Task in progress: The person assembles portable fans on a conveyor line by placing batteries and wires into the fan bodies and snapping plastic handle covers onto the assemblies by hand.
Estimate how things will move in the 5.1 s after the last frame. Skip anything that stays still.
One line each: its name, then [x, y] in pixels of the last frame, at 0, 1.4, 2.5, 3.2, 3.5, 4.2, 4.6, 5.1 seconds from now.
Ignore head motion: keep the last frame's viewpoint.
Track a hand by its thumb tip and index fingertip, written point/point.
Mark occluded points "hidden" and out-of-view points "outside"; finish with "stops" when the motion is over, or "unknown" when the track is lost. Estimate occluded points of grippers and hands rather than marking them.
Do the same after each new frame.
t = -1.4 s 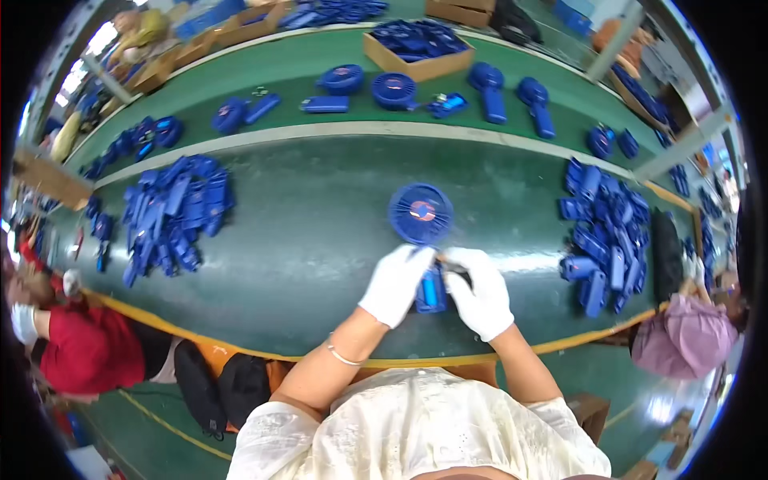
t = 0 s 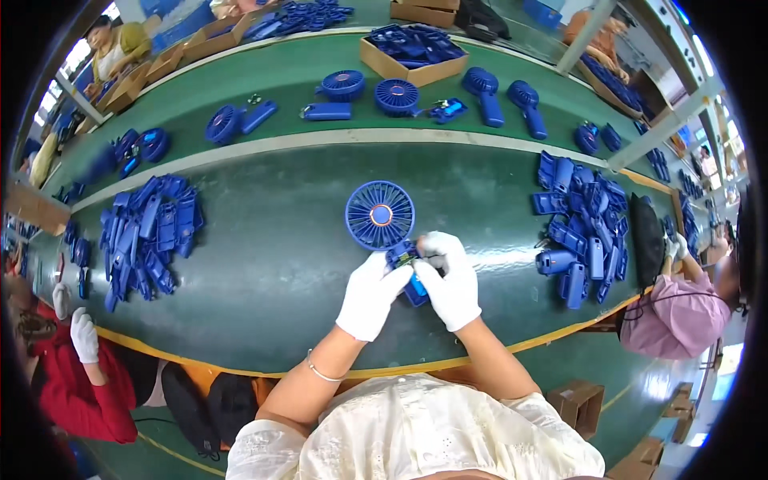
blue portable fan: [390, 238] [365, 237] [333, 246] [339, 255] [343, 253] [310, 236] [289, 245] [293, 245]
blue plastic handle cover: hidden [447, 257] [369, 282] [353, 303] [349, 292] [338, 259] [316, 252] [397, 255]
left hand: [406, 269]/[408, 250] [383, 269]/[384, 245] [355, 274]/[365, 249] [344, 285]/[373, 258] [357, 294]/[360, 263] [329, 249]/[345, 242] [297, 234]/[326, 233] [320, 253]/[335, 254]
right hand: [417, 266]/[422, 243] [459, 280]/[457, 249] [370, 301]/[371, 290] [361, 307]/[351, 324] [334, 309]/[335, 289] [343, 275]/[357, 234] [325, 257]/[335, 243] [409, 277]/[419, 240]

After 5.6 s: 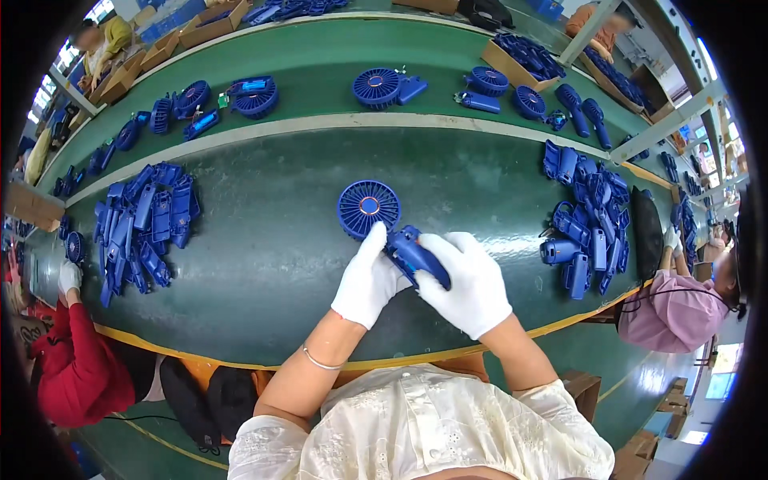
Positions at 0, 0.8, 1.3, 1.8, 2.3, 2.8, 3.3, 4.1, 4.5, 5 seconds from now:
blue portable fan: [382, 228] [384, 231] [406, 233] [382, 204] [439, 80] stops
blue plastic handle cover: [419, 259] [414, 275] [421, 273] [415, 234] [446, 98] stops
blue portable fan: [386, 89] [386, 89] [386, 89] [386, 89] [440, 97] [465, 103] [472, 209] [399, 296] [437, 237] [445, 240]
left hand: [382, 225]/[411, 231] [401, 256]/[410, 231] [410, 271]/[417, 244] [387, 240]/[401, 225] [387, 243]/[398, 228] [419, 244]/[427, 229] [438, 274]/[412, 218] [388, 245]/[403, 238] [429, 273]/[432, 259] [431, 277]/[434, 269]
right hand: [428, 276]/[427, 241] [418, 291]/[415, 280] [405, 293]/[401, 304] [418, 242]/[415, 226] [415, 76]/[404, 63] [471, 113]/[483, 86] [492, 203]/[460, 187] [397, 318]/[404, 262] [437, 232]/[433, 228] [440, 239]/[434, 233]

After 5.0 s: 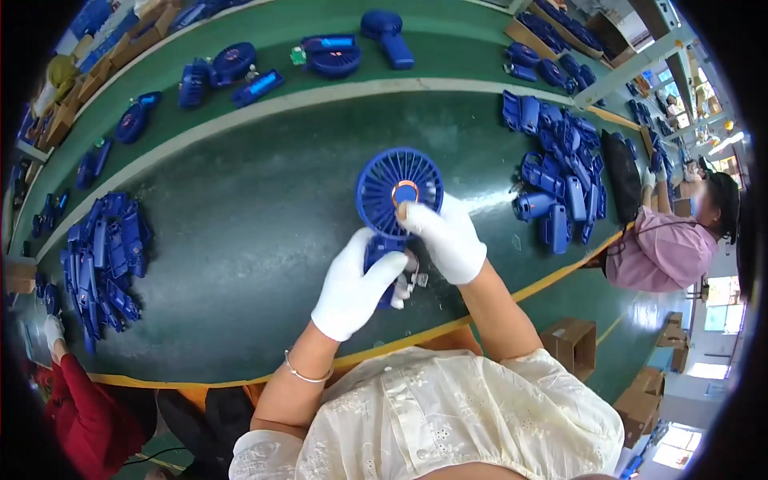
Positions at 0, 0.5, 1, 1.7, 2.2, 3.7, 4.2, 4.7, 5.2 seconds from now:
blue portable fan: [396, 214] [370, 210] [371, 226] [359, 221] [361, 226] [364, 225] [359, 222] [358, 197] [381, 207]
left hand: [399, 254]/[401, 244] [390, 224]/[391, 228] [399, 230]/[400, 231] [365, 220]/[386, 230] [377, 230]/[383, 234] [365, 227]/[379, 229] [382, 228]/[391, 229] [372, 230]/[379, 213] [387, 241]/[392, 231]
right hand: [401, 211]/[394, 205] [427, 262]/[403, 226] [421, 245]/[396, 233] [399, 231]/[393, 222] [393, 248]/[389, 244] [393, 251]/[373, 244] [396, 246]/[388, 238] [380, 234]/[378, 214] [398, 242]/[389, 230]

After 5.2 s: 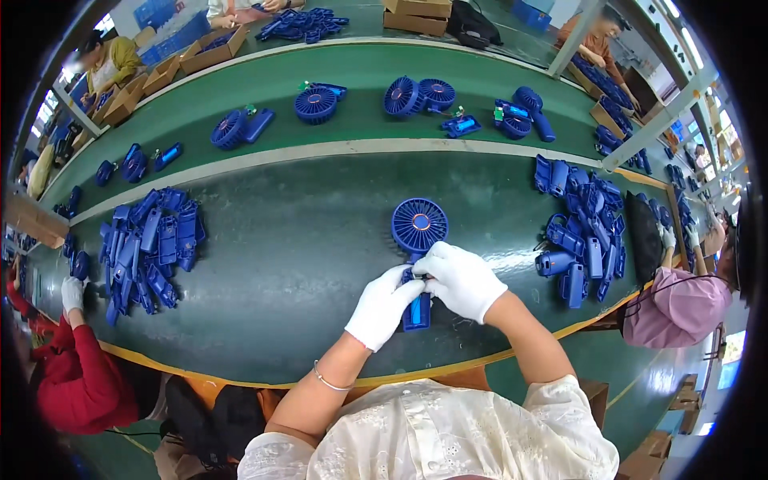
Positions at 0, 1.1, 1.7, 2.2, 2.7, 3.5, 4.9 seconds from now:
blue portable fan: [419, 250] [430, 259] [422, 259] [402, 240] [426, 237] [393, 239] [394, 239]
left hand: [418, 281]/[423, 274] [424, 284]/[429, 278] [419, 279]/[428, 273] [404, 263]/[401, 251] [416, 268]/[411, 250] [395, 259]/[397, 245] [398, 264]/[400, 245]
right hand: [427, 284]/[420, 272] [428, 237]/[435, 199] [419, 229]/[426, 204] [432, 246]/[428, 234] [429, 262]/[424, 257] [418, 258]/[415, 248] [420, 255]/[406, 251]

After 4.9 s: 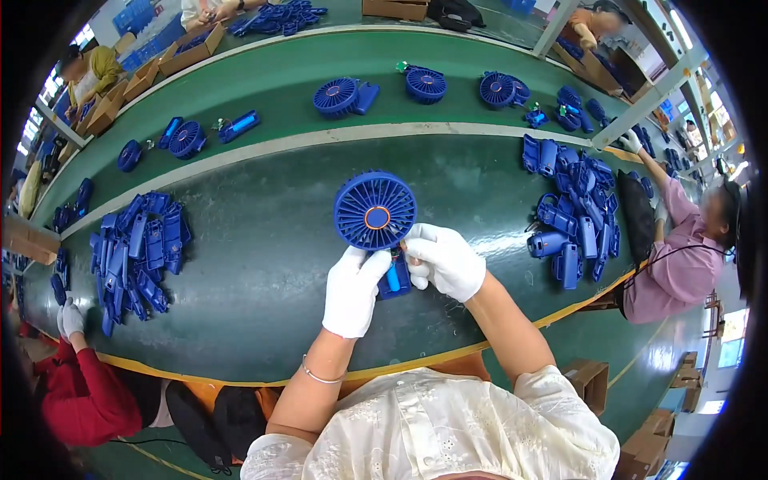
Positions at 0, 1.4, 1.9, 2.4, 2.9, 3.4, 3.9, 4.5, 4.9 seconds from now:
blue portable fan: [379, 229] [383, 233] [362, 240] [381, 243] [362, 237] [369, 239] [371, 239] [375, 231] [380, 232]
blue plastic handle cover: [530, 152] [530, 152] [530, 152] [479, 182] [438, 221] [430, 243] [431, 232] stops
left hand: [385, 255]/[386, 234] [386, 257]/[389, 239] [368, 248]/[382, 249] [386, 251]/[400, 249] [366, 244]/[386, 245] [371, 251]/[389, 245] [374, 252]/[384, 245] [388, 245]/[397, 246] [402, 254]/[406, 248]
right hand: [407, 244]/[393, 241] [400, 261]/[401, 247] [484, 162]/[490, 147] [487, 175]/[484, 163] [454, 239]/[436, 211] [437, 252]/[435, 225] [394, 266]/[391, 256] [414, 268]/[397, 256] [423, 266]/[405, 257]

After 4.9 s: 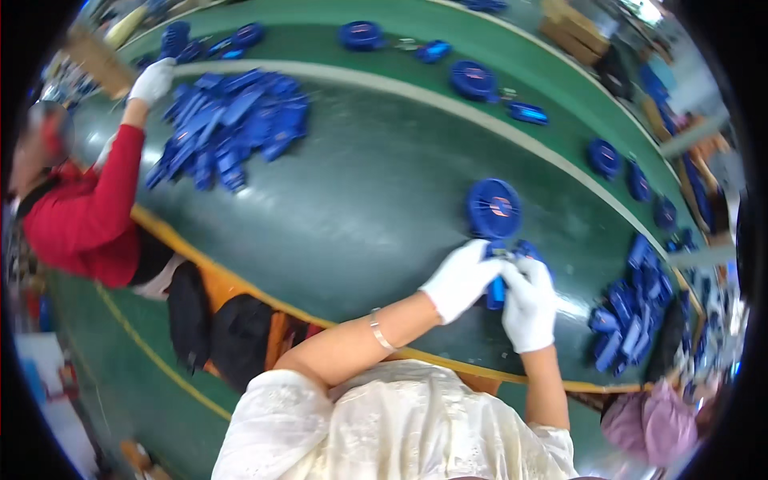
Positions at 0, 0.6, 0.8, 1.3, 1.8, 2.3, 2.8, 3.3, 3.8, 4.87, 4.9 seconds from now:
blue portable fan: [494, 233] [476, 216] [478, 215] [494, 222] [497, 239] [503, 241] [494, 239] [478, 228] [475, 234] [486, 241] [485, 242]
blue plastic handle cover: [529, 256] [520, 268] [517, 264] [497, 265] [498, 283] [514, 297] [500, 281] [494, 258] hidden [557, 280] [557, 280]
left hand: [504, 262]/[509, 259] [479, 253]/[486, 228] [478, 253]/[483, 230] [498, 260]/[505, 229] [505, 268]/[516, 256] [506, 281]/[520, 254] [506, 285]/[509, 267] [481, 242]/[492, 245] [475, 225]/[492, 234] [485, 255]/[488, 260] [485, 257]/[488, 262]
right hand: [513, 282]/[505, 266] [517, 287]/[536, 259] [510, 285]/[530, 255] [486, 282]/[509, 252] [504, 289]/[494, 275] [532, 296]/[481, 308] [470, 282]/[472, 272] [474, 265]/[508, 229] [485, 256]/[498, 244] [495, 268]/[496, 265] [495, 269]/[496, 266]

